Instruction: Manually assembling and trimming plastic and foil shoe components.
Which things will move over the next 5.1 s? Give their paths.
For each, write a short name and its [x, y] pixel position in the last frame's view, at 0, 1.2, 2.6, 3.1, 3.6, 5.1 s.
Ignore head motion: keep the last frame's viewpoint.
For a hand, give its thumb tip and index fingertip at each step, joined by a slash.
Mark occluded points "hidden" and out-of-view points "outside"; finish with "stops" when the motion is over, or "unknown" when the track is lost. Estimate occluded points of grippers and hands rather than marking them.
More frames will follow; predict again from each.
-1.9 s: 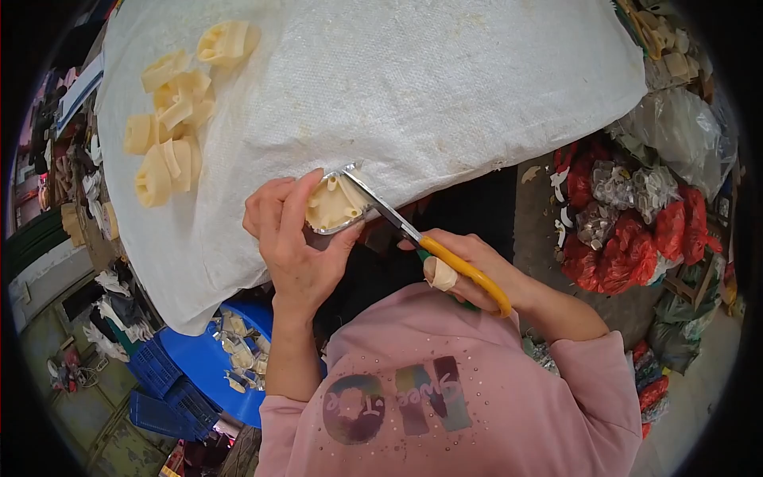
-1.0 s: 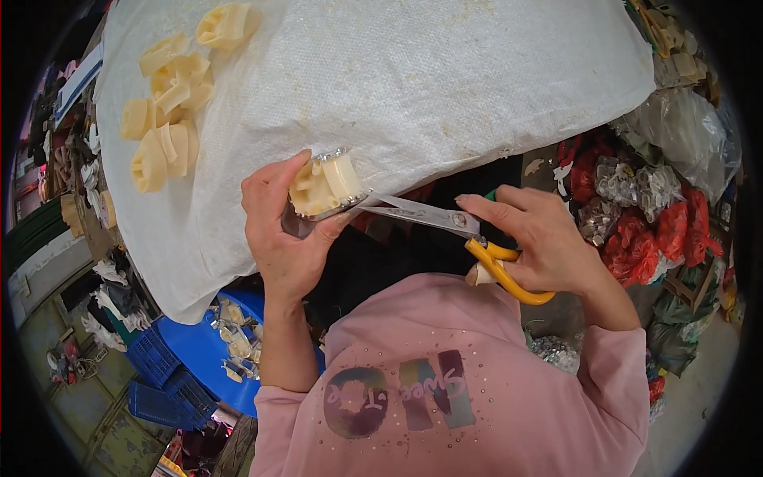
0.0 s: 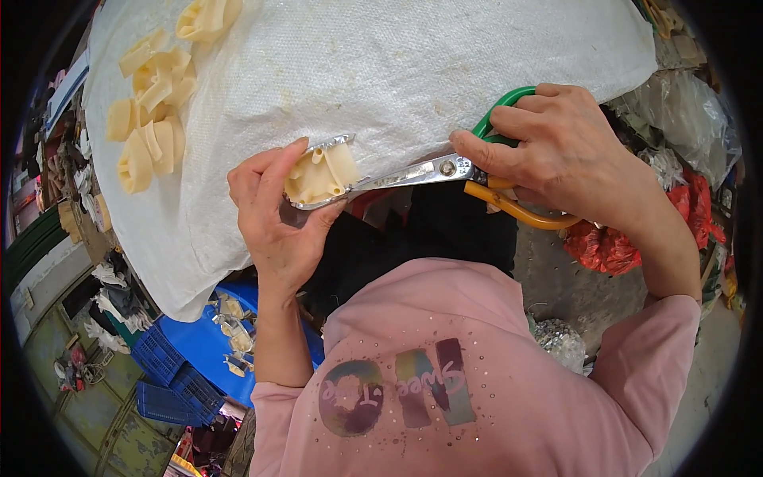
scissors with green and yellow handles: [463, 169] [488, 54] [373, 32] [368, 9] [471, 63] [394, 29]
cream plastic heel with silver foil: [320, 175] [320, 163] [306, 168] [313, 159] [309, 159] [316, 155]
left hand: [348, 200]/[305, 144] [332, 191]/[292, 138] [325, 194]/[291, 140] [327, 186]/[291, 135] [325, 190]/[286, 138] [323, 189]/[293, 132]
right hand: [504, 175]/[465, 141] [515, 108]/[450, 19] [343, 75]/[322, 31] [351, 44]/outside [468, 130]/[385, 20] [440, 57]/[367, 2]

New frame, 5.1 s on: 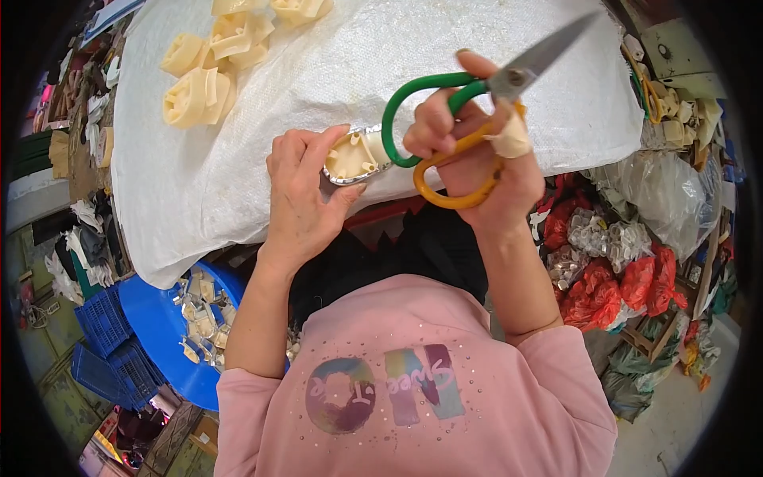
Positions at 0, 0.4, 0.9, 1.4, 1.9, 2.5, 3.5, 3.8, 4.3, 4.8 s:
scissors with green and yellow handles: [498, 87] [479, 61] [459, 68] [459, 70] [577, 58] [562, 54] [547, 64] stops
cream plastic heel with silver foil: [355, 156] [353, 158] [354, 159] [354, 152] [274, 190] [194, 292] hidden hidden hidden hidden
left hand: [350, 188]/[345, 131] [349, 190]/[344, 133] [356, 192]/[346, 137] [355, 184]/[345, 126] [282, 245]/[264, 149] [208, 300]/[178, 290] [308, 187]/[293, 152] [306, 187]/[294, 155] [303, 179]/[290, 149] [304, 176]/[292, 151]
right hand: [501, 110]/[462, 56] [476, 78]/[443, 30] [452, 84]/[424, 33] [430, 102]/[415, 46] [548, 68]/[556, 29] [574, 82]/[577, 49] [623, 7]/outside outside outside outside

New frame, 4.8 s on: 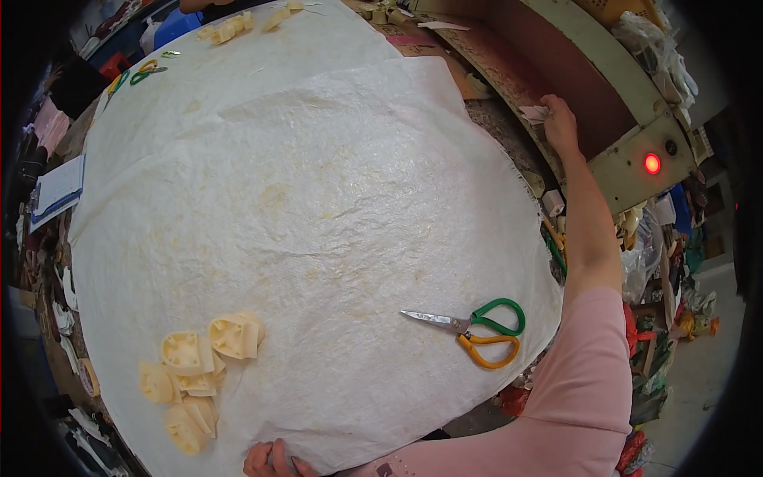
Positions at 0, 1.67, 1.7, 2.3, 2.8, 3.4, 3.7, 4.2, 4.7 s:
stack of white-backed foil strips: hidden hidden hidden hidden hidden [375, 318] [286, 450] [277, 446] [277, 451]
left hand: [294, 457]/[278, 441] [292, 459]/[278, 444] [292, 459]/[277, 445] [292, 458]/[279, 445] [291, 458]/[279, 443] [294, 468]/[275, 444] [261, 461]/[255, 438] [255, 464]/[237, 450] [258, 467]/[240, 457]
right hand: [548, 112]/[540, 98] [543, 123]/[540, 114] [543, 121]/[541, 113] [554, 115]/[554, 110] [566, 112]/[574, 98] [440, 344]/[425, 330] [356, 461]/[317, 467] [302, 455]/[287, 449] [300, 462]/[297, 459]

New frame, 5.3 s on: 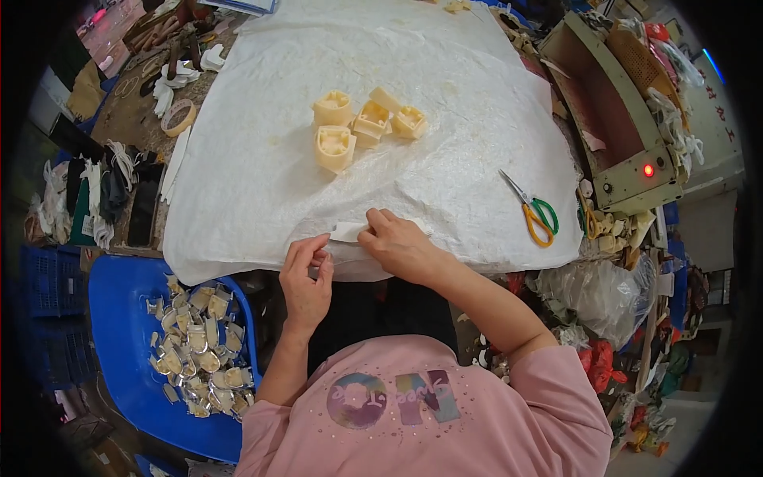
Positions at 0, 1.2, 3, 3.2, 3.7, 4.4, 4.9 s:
stack of white-backed foil strips: [355, 231] [377, 235] [386, 232] stops
white-backed silver foil strip: hidden [441, 187] [363, 159] [377, 156] [368, 184] [371, 232] [371, 235]
cream plastic heel: hidden hidden [410, 175] [415, 170] [454, 193] [422, 241] [414, 253]
cream plastic heel: hidden hidden [399, 182] [401, 178] [409, 166] stops
left hand: [326, 258]/[326, 236] [366, 265]/[376, 242] [351, 164]/[365, 150] [369, 157]/[380, 141] [365, 188]/[377, 171] [374, 232]/[391, 214] [366, 238]/[393, 221]
right hand: [374, 247]/[371, 241] [447, 198]/[444, 196] [408, 192]/[402, 161] [417, 182]/[415, 152] [471, 204]/[471, 179] [426, 251]/[449, 225] [420, 251]/[429, 240]

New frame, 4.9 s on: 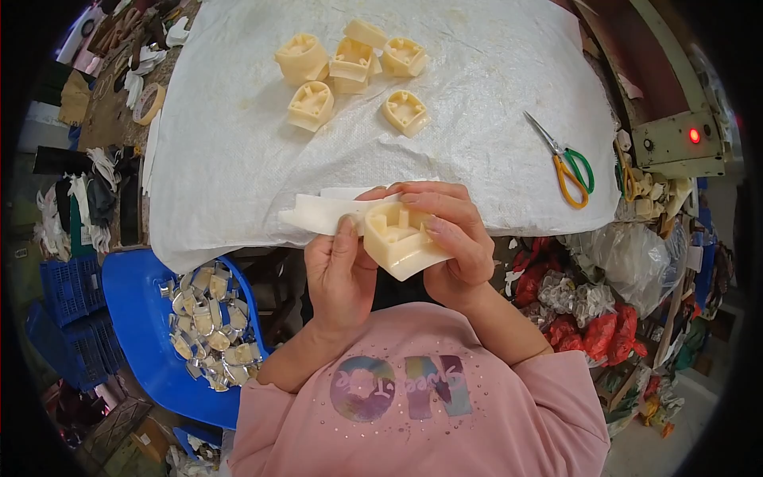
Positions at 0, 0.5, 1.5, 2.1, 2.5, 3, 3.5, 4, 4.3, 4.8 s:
white-backed silver foil strip: [346, 215] [344, 215] [368, 231] [377, 268] [383, 271] [391, 263] [392, 231] [393, 198] [437, 233] [425, 233]
cream plastic heel: [402, 236] [399, 228] [397, 225] [395, 243] [399, 246] [402, 248] [398, 258] [365, 223] [411, 254] [420, 250]
left hand: [340, 219]/[378, 190] [344, 220]/[380, 192] [367, 227]/[371, 214] [371, 239]/[403, 221] [390, 244]/[406, 226] [398, 268]/[392, 250] [406, 268]/[389, 260] [369, 247]/[359, 243] [394, 269]/[395, 266] [408, 272]/[407, 277]
right hand: [415, 228]/[418, 225] [414, 228]/[417, 215] [423, 250]/[408, 237] [417, 258]/[401, 250] [420, 259]/[406, 252] [423, 261]/[407, 250] [430, 263]/[403, 255] [441, 270]/[447, 219] [466, 236]/[450, 222] [450, 257]/[438, 241]

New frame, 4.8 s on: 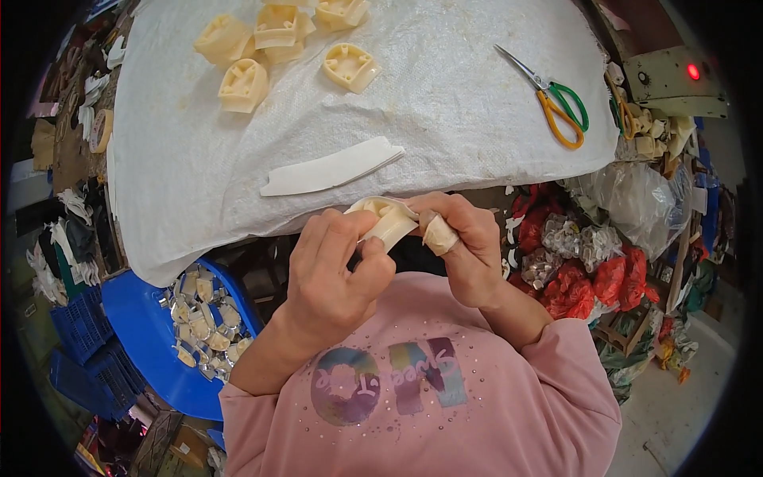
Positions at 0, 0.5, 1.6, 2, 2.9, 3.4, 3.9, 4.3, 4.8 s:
white-backed silver foil strip: [387, 200] [406, 228] [405, 192] [375, 212] [362, 256] [343, 250] [365, 201] [372, 195] [355, 188]
cream plastic heel: [384, 222] [383, 221] [387, 212] [400, 222] [385, 216] [367, 236] [373, 233] [376, 229] [364, 221]
left hand: [375, 249]/[371, 257] [366, 241]/[367, 244] [379, 219]/[362, 211] [389, 225]/[379, 213] [351, 221]/[367, 149] [342, 199]/[373, 167] [299, 192]/[358, 148] [349, 184]/[348, 152] [329, 186]/[338, 151]
right hand: [422, 225]/[405, 207] [412, 221]/[386, 177] [406, 204]/[396, 191] [398, 205]/[406, 196] [395, 249]/[397, 149] [371, 257]/[376, 170] [379, 176]/[354, 180] [372, 210]/[352, 189] [378, 213]/[347, 173]

